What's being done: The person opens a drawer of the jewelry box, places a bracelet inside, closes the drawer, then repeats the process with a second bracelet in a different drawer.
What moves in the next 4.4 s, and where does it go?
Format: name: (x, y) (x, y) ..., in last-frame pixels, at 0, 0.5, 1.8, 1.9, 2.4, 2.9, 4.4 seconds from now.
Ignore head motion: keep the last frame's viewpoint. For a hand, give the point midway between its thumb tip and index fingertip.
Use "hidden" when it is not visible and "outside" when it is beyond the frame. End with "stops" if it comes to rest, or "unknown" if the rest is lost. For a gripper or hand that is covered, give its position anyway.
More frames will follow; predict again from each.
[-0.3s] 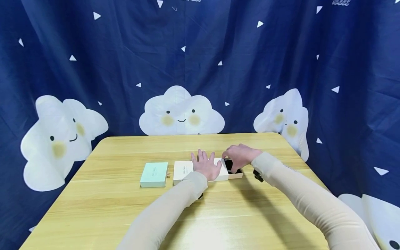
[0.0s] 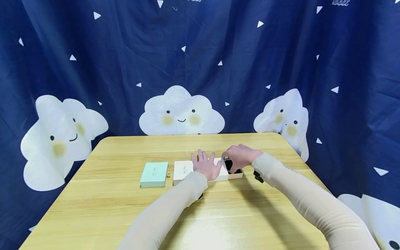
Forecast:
right hand: (227, 167) (227, 167) (235, 166) (235, 166) (236, 166) (236, 166) (230, 166)

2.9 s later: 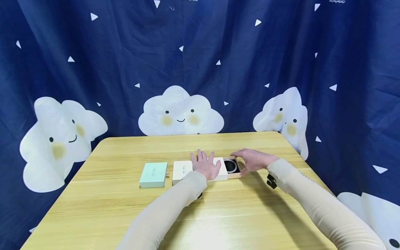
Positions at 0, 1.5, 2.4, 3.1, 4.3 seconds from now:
right hand: (235, 166) (229, 166) (226, 166) (223, 167) unknown

